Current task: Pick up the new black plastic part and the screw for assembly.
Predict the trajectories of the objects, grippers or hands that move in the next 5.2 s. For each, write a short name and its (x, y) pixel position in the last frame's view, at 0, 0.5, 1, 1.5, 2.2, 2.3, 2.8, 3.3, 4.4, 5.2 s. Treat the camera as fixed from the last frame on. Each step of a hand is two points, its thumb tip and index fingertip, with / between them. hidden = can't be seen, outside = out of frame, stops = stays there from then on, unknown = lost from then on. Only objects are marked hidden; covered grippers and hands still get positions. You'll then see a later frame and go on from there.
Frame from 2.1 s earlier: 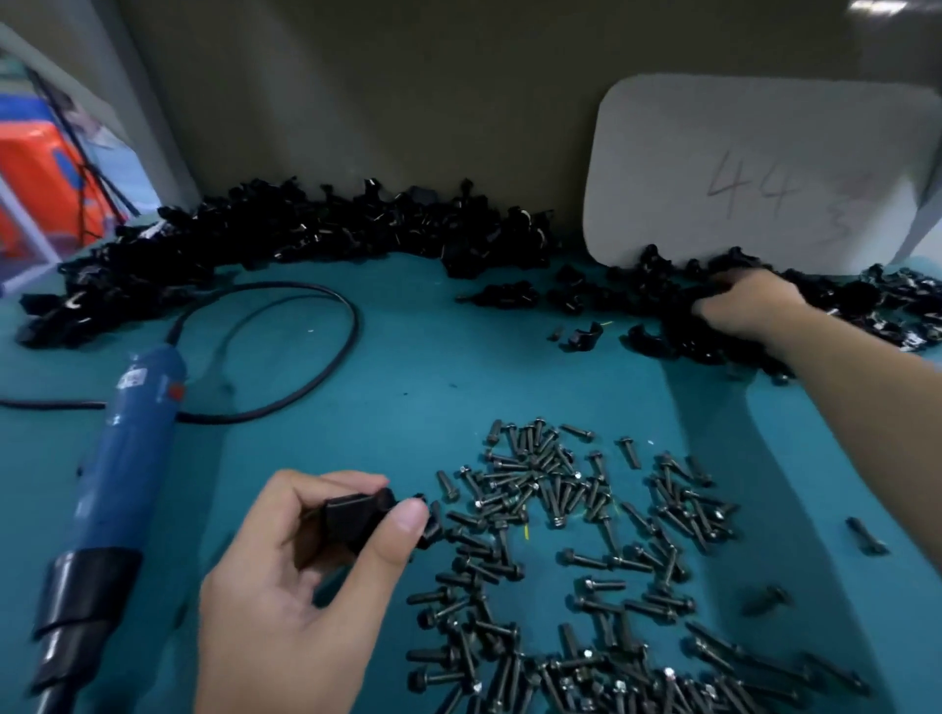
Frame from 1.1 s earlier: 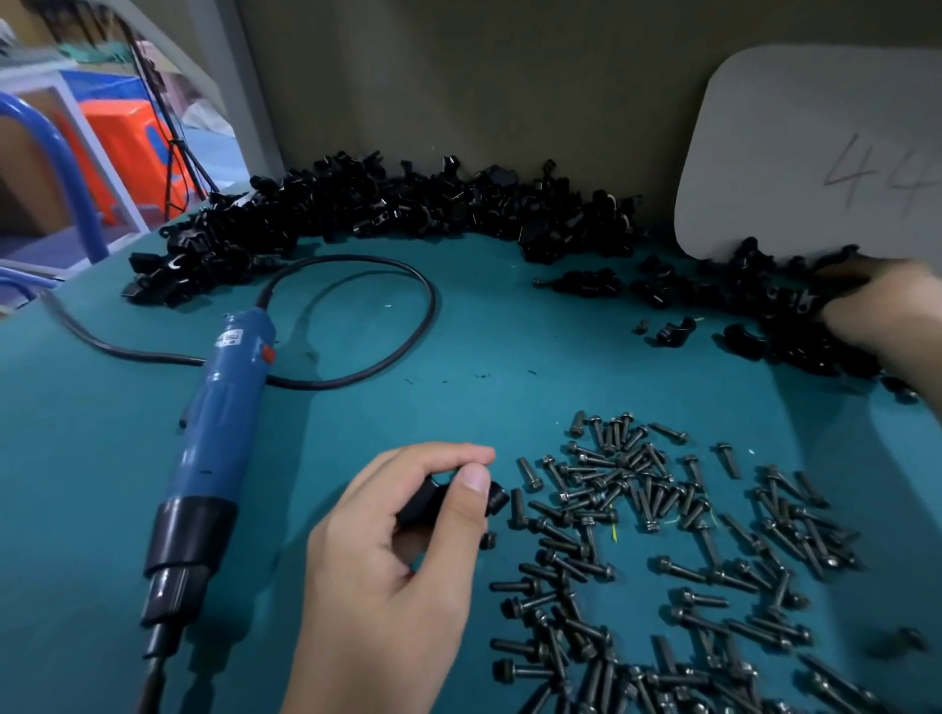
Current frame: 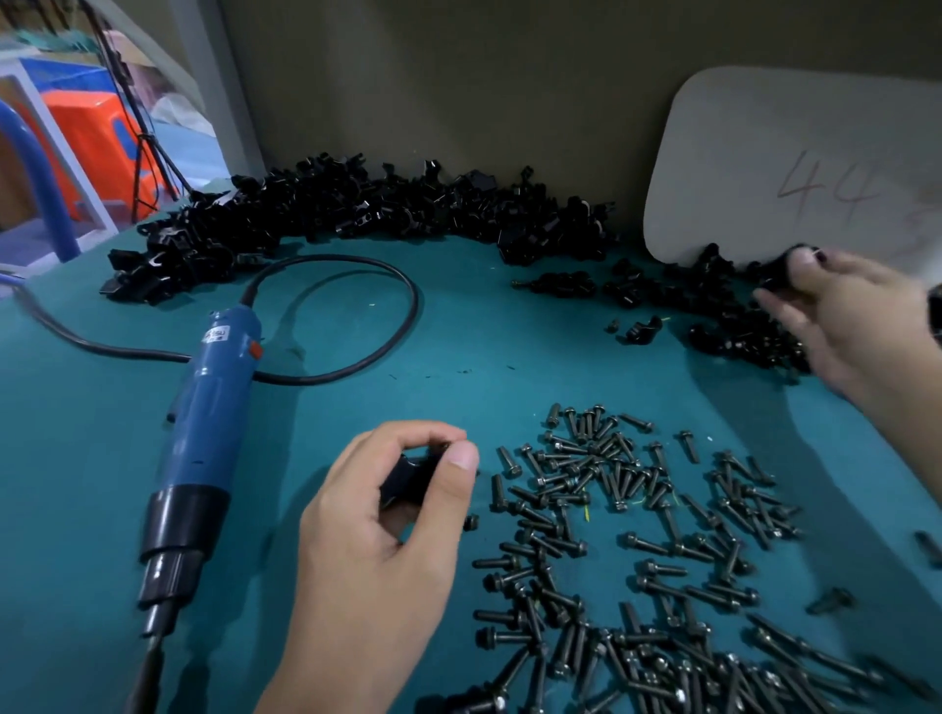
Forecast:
black clamp bracket body: (417, 477) (449, 501) (445, 524) (469, 507) (474, 526) (472, 526) (456, 532) (460, 545) (440, 490) (441, 481)
black curved clamp cap: (783, 269) (599, 519) (584, 481) (564, 495) (545, 497) (545, 497) (528, 510) (518, 532) (477, 462) (475, 457)
left hand: (468, 462)/(462, 438) (529, 514)/(490, 462) (472, 504)/(515, 473) (478, 508)/(509, 456) (547, 531)/(543, 464) (544, 526)/(541, 454) (546, 550)/(536, 477) (545, 593)/(535, 503) (495, 515)/(484, 437) (498, 501)/(475, 430)
right hand: (791, 258)/(799, 256) (631, 569)/(615, 478) (604, 490)/(586, 446) (588, 498)/(559, 449) (572, 508)/(539, 455) (570, 510)/(537, 454) (558, 532)/(526, 476) (556, 555)/(517, 482) (575, 500)/(521, 476) outside

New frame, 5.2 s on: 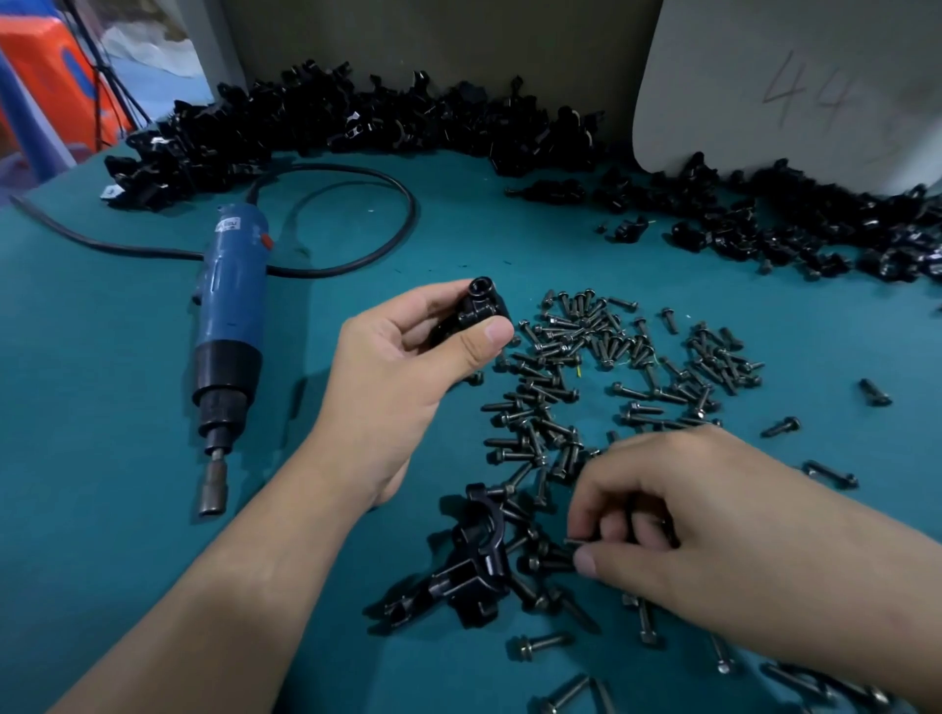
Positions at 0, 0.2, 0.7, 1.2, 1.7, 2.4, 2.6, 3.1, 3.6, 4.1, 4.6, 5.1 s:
black clamp bracket body: (453, 324) (456, 327) (467, 341) (465, 341) (458, 346) (459, 345) (458, 346) (456, 344) (456, 334) (449, 351) (455, 358) (447, 367)
black curved clamp cap: (483, 302) (484, 305) (500, 322) (501, 322) (495, 327) (497, 325) (499, 328) (497, 324) (482, 311) (483, 318) (496, 325) (495, 322)
hex flange screw: (577, 543) (581, 535) (530, 300) (522, 324) (518, 324) (513, 325) (518, 329) (514, 325) (504, 314) (458, 287) (463, 298) (460, 296)
left hand: (505, 329)/(482, 286) (510, 333)/(484, 290) (511, 359)/(503, 310) (525, 360)/(504, 310) (516, 362)/(504, 314) (522, 363)/(503, 315) (520, 362)/(502, 315) (510, 357)/(498, 313) (499, 342)/(490, 313) (462, 302)/(473, 287) (482, 319)/(494, 304) (483, 317)/(506, 307)
right hand: (554, 553)/(553, 526) (556, 550)/(562, 529) (535, 303)/(515, 283) (528, 326)/(527, 323) (497, 304)/(527, 347) (520, 299)/(528, 336) (517, 280)/(548, 363) (516, 287)/(536, 349) (646, 247)/(608, 298) (712, 534)/(710, 474) (704, 528)/(684, 467) (610, 327)/(610, 313)

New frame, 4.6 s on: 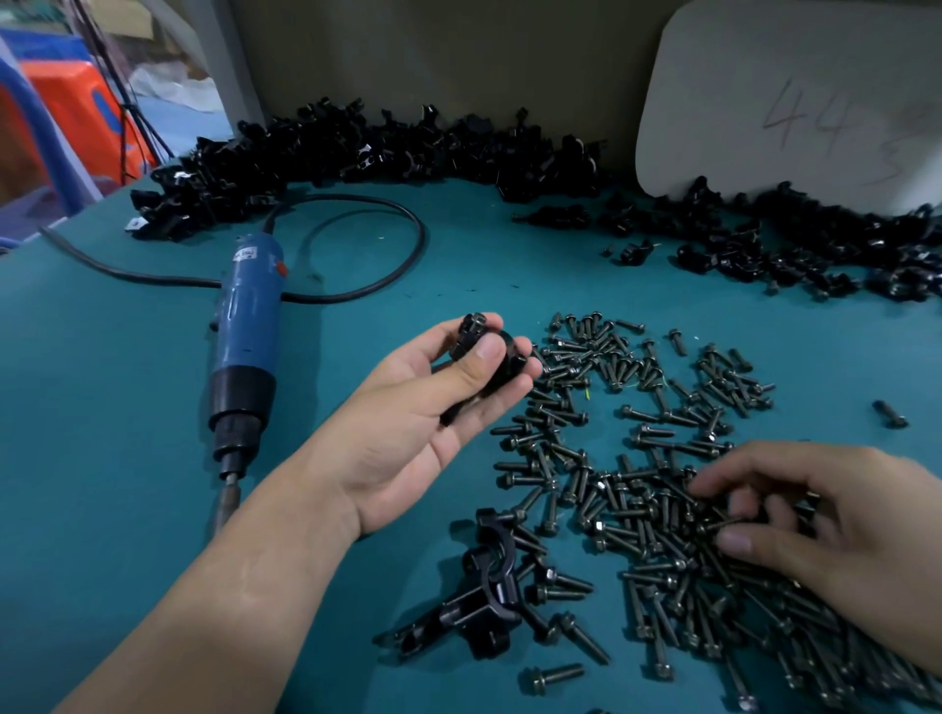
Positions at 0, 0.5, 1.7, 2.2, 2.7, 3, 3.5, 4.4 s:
black clamp bracket body: (465, 383) (457, 392) (474, 399) (474, 406) (478, 404) (484, 406) (486, 405) (460, 381)
black curved clamp cap: (505, 350) (505, 348) (515, 352) (514, 356) (517, 360) (524, 369) (527, 368) (501, 333)
hex flange screw: (473, 324) (470, 323) (488, 330) (489, 334) (492, 339) (500, 347) (503, 346) (473, 311)
hex flange screw: hidden (617, 350) (545, 347) (544, 356) (544, 364) (546, 368) (549, 374) (539, 342)
left hand: (492, 345)/(504, 329) (493, 343)/(515, 332) (508, 372)/(539, 350) (512, 384)/(546, 358) (513, 387)/(544, 359) (522, 396)/(558, 365) (522, 396)/(558, 365) (493, 362)/(537, 328)
right hand: (720, 555)/(697, 493) (618, 355)/(618, 340) (551, 345)/(537, 324) (524, 324)/(569, 384) (545, 312)/(541, 356) (531, 336)/(550, 394) (532, 322)/(557, 391) (554, 255)/(532, 344)

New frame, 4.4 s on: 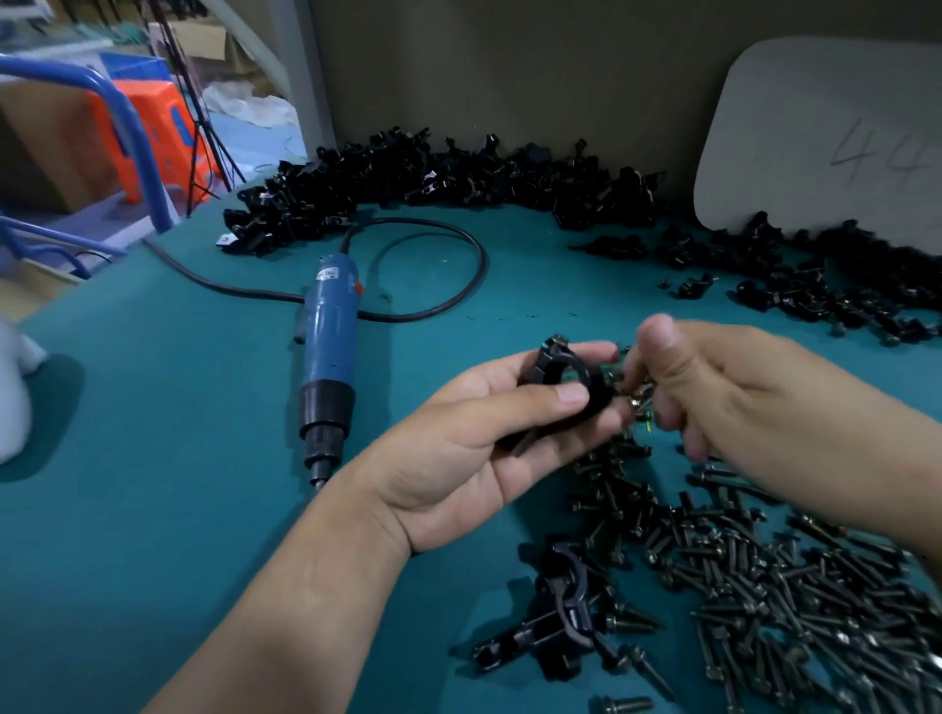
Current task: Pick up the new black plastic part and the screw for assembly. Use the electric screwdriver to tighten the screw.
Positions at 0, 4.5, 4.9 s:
black clamp bracket body: (539, 411) (430, 380) (377, 373)
black curved clamp cap: (581, 368) (457, 353) (411, 354)
hex flange screw: (555, 346) hidden (398, 330)
hex flange screw: (618, 380) (468, 354) (424, 367)
left hand: (575, 396)/(614, 365) (482, 368)/(460, 344) (443, 391)/(411, 320)

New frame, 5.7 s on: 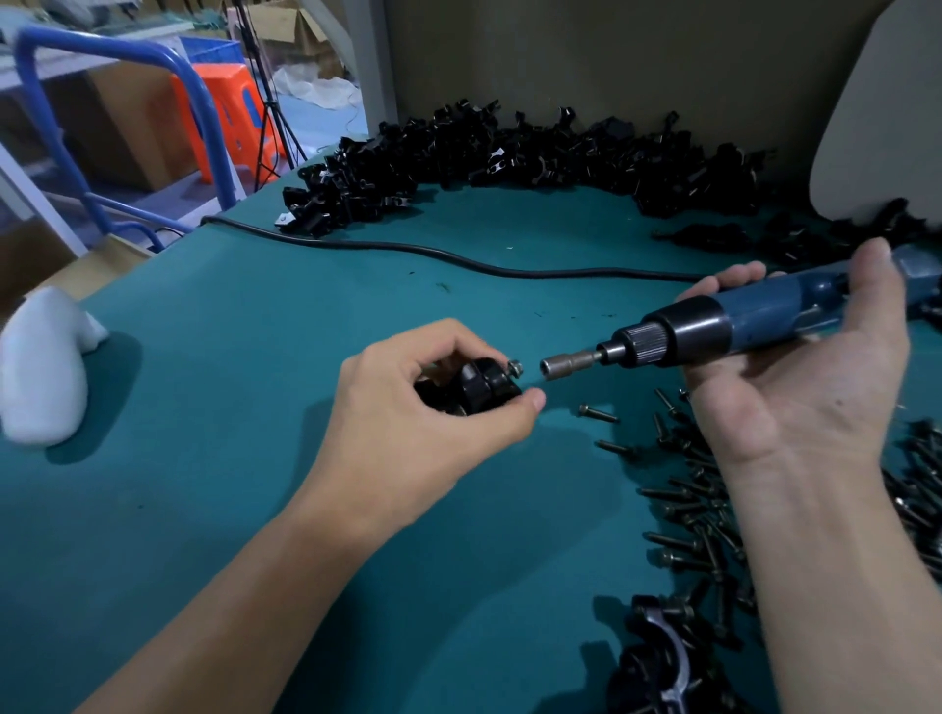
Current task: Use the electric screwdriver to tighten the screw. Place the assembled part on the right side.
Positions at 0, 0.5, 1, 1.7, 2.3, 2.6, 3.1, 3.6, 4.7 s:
blue electric screwdriver: (757, 315) (744, 309) (727, 307) (724, 306) (698, 310) (596, 304) (420, 351) (411, 358) (411, 358)
black clamp bracket body: (449, 393) (477, 411) (471, 407) (470, 395) (388, 332) (330, 308) (254, 307) (297, 303) hidden
black curved clamp cap: (492, 381) (511, 408) (505, 406) (499, 392) (428, 352) (378, 319) hidden hidden hidden
hex flange screw: (512, 368) (534, 400) (525, 402) (510, 382) (398, 305) (327, 285) hidden hidden hidden
left hand: (542, 397)/(505, 375) (561, 426)/(535, 404) (539, 428)/(519, 408) (546, 411)/(513, 407) (461, 317)/(449, 337) (383, 274)/(374, 300) (293, 245)/(301, 292) (333, 234)/(357, 292) unknown
right hand: (862, 238)/(768, 264) (826, 219)/(752, 255) (792, 222)/(737, 254) (822, 223)/(751, 253) (764, 227)/(708, 253) (571, 276)/(571, 273) (375, 337)/(411, 334) (394, 282)/(414, 275) unknown

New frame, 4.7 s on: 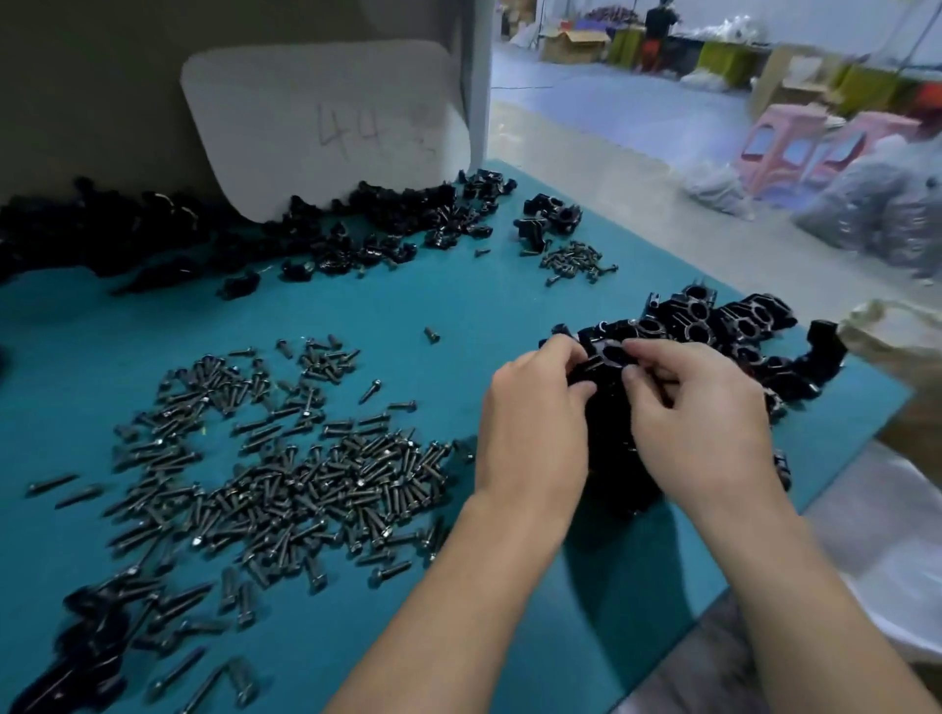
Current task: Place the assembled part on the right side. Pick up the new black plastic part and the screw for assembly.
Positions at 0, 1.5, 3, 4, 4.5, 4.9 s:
black clamp bracket body: hidden outside (152, 342) (131, 277) (138, 280) (120, 280)
left hand: (588, 381)/(587, 361) outside (183, 323)/(162, 368) (120, 299)/(117, 279) (142, 291)/(135, 276) (171, 293)/(133, 276)
right hand: (631, 363)/(621, 337) outside (220, 324)/(195, 305) (176, 278)/(143, 265) (181, 279)/(157, 268) (178, 292)/(167, 266)

